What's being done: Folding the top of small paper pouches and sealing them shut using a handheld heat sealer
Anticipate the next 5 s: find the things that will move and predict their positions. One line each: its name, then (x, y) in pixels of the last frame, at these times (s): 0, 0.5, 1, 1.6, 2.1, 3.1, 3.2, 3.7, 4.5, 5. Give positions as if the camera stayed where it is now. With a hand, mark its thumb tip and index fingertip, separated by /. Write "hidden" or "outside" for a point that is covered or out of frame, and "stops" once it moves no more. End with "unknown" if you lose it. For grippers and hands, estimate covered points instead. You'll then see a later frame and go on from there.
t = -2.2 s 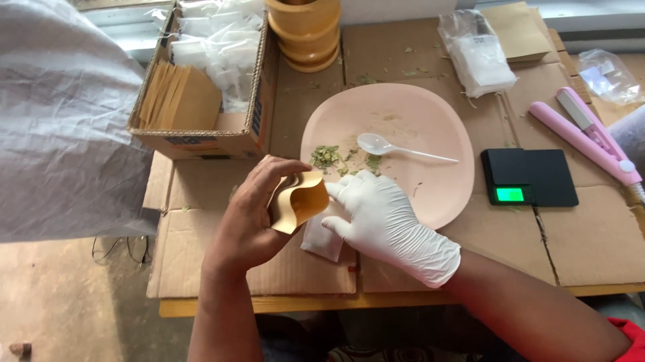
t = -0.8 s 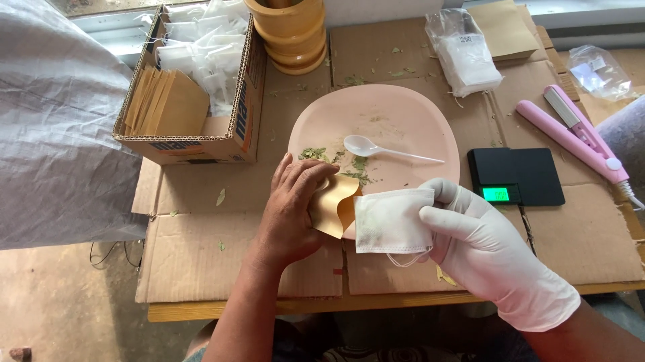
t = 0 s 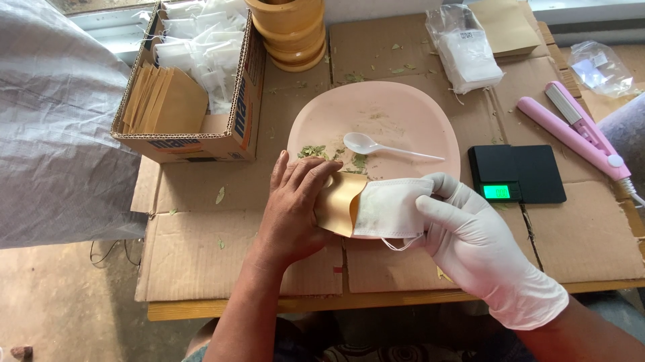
brown paper pouch: (337, 203) (337, 202) (337, 203) (342, 204) (355, 209) (352, 219) (357, 225) (363, 237) (309, 183) (303, 187)
white filled tea bag with string: (391, 209) (389, 209) (389, 209) (392, 215) (402, 215) (401, 237) (407, 248) (407, 262) (333, 231) (333, 237)
left hand: (317, 226)/(338, 168) (315, 224)/(337, 167) (313, 223)/(337, 167) (318, 227)/(340, 168) (329, 230)/(352, 170) (330, 235)/(358, 179) (342, 241)/(368, 187) (344, 248)/(387, 215) (276, 174)/(286, 148) (271, 175)/(274, 141)
right hand: (421, 201)/(424, 194) (418, 201)/(421, 195) (417, 201)/(419, 195) (412, 204)/(410, 177) (398, 211)/(409, 193) (425, 291)/(390, 216) (416, 253)/(390, 229) (399, 250)/(383, 236) (346, 206)/(345, 201) (324, 279)/(323, 196)

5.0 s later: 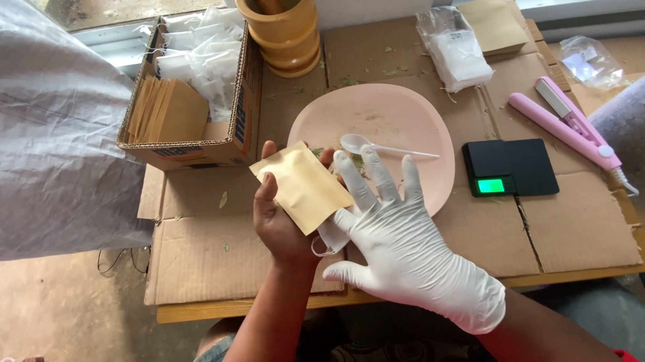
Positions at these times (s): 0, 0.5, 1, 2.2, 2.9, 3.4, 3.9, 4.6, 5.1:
brown paper pouch: (301, 187) (301, 186) (312, 190) (308, 189) (315, 192) stops
left hand: (270, 176)/(272, 144) (262, 168)/(276, 137) (281, 173)/(292, 142) (280, 175)/(285, 143) (289, 178)/(295, 147) (299, 180)/(302, 148) (299, 181)/(300, 151) (294, 181)/(298, 152) (290, 180)/(295, 152)
right hand: (325, 275)/(321, 195) (331, 271)/(326, 187) (332, 249)/(325, 191) (339, 243)/(328, 201) (336, 248)/(340, 215) (344, 230)/(338, 166) (349, 216)/(338, 161) (347, 226)/(348, 199) (343, 231)/(338, 198)

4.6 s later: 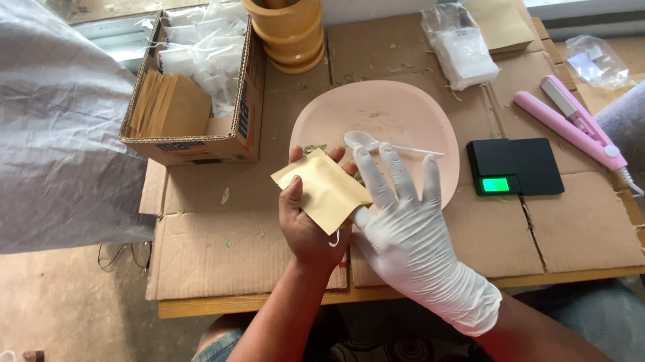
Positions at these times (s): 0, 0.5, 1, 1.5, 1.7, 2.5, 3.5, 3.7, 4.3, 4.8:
left hand: (298, 178)/(301, 149) (293, 178)/(297, 149) (282, 177)/(286, 151) (278, 180)/(282, 155) (282, 179)/(285, 155) (279, 181)/(284, 158) (280, 181)/(283, 157) (282, 180)/(284, 157) (286, 180)/(290, 159) (281, 178)/(288, 158)
right hand: (350, 224)/(351, 197) (346, 229)/(341, 196) (347, 242)/(341, 212) (338, 219)/(349, 227) (361, 197)/(359, 203) (360, 205)/(355, 207) (356, 218)/(342, 211) (356, 219)/(353, 208) (353, 221)/(342, 199) (360, 219)/(344, 209)

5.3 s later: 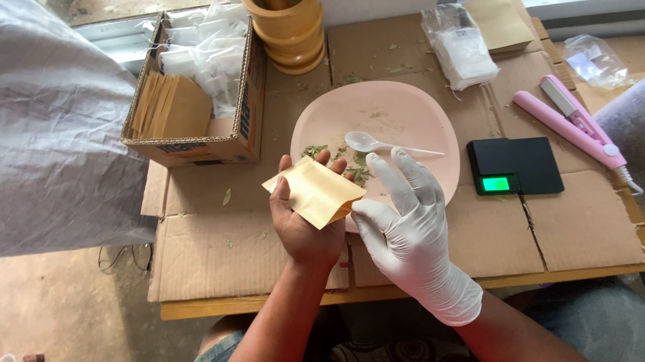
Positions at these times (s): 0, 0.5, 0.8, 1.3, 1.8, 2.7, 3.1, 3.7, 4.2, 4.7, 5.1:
right hand: (358, 206)/(355, 203) (376, 198)/(361, 199) (356, 219)/(359, 215) (360, 196)/(352, 202) (366, 192)/(352, 204) (367, 208)/(353, 204) (360, 208)/(334, 191) (361, 207)/(343, 201) (364, 211)/(353, 203) (368, 206)/(349, 193) (366, 214)/(366, 192)

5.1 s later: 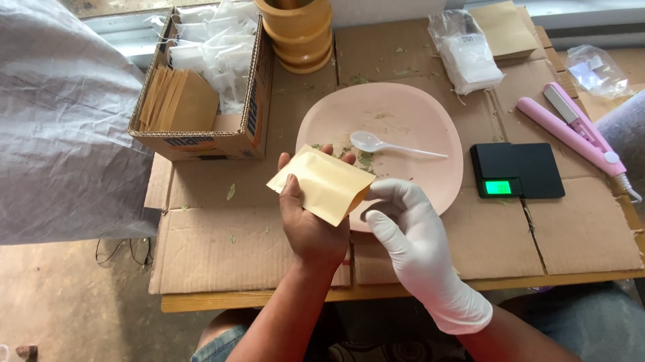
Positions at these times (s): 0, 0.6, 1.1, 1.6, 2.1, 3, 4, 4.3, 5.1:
brown paper pouch: (322, 184) (339, 171) (369, 219) (383, 213) (388, 218) (372, 206) (401, 226) (403, 228) (407, 232)
pink handheld heat sealer: (571, 131) (571, 131) (571, 131) (571, 131) (571, 131) (576, 128) (522, 189) (466, 220) (453, 226)
left hand: (290, 177)/(288, 154) (336, 184)/(304, 161) (372, 227)/(372, 198) (387, 209)/(381, 196) (376, 206)/(381, 205) (357, 198)/(359, 207) (385, 221)/(387, 219) (387, 224)/(392, 221) (392, 227)/(395, 223)
right hand: (372, 214)/(372, 192) (377, 182)/(395, 159) (389, 203)/(380, 167) (401, 207)/(403, 173) (407, 206)/(402, 188) (567, 133)/(587, 106) (518, 209)/(495, 169) (467, 246)/(456, 190) (459, 247)/(450, 202)

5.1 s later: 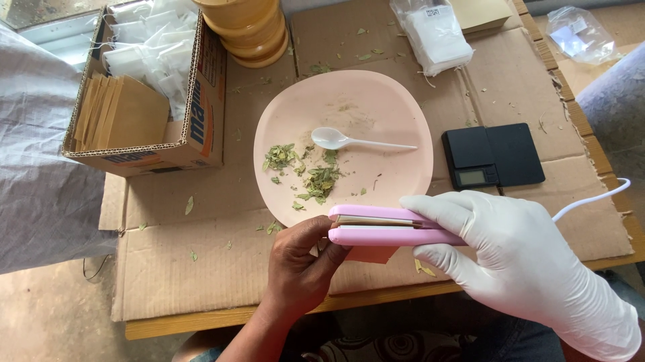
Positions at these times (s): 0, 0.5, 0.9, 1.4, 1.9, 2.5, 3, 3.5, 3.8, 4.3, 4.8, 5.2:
left hand: (348, 235)/(352, 229) (348, 235)/(355, 230) (349, 237)/(354, 229) (351, 237)/(356, 230) (352, 236)/(353, 240) (347, 239)/(348, 221) (342, 245)/(339, 220) (348, 246)/(343, 220) (347, 245)/(344, 221) (342, 249)/(338, 221) (344, 247)/(338, 222) (347, 250)/(343, 215)
right hand: (422, 252)/(411, 202) (419, 252)/(408, 202) (420, 252)/(409, 203) (418, 250)/(408, 203) (417, 247)/(408, 204) (412, 245)/(407, 202) (409, 250)/(400, 209) (399, 255)/(393, 206) (394, 249)/(399, 223) (392, 255)/(395, 221) (390, 250)/(396, 224) (392, 245)/(398, 220)

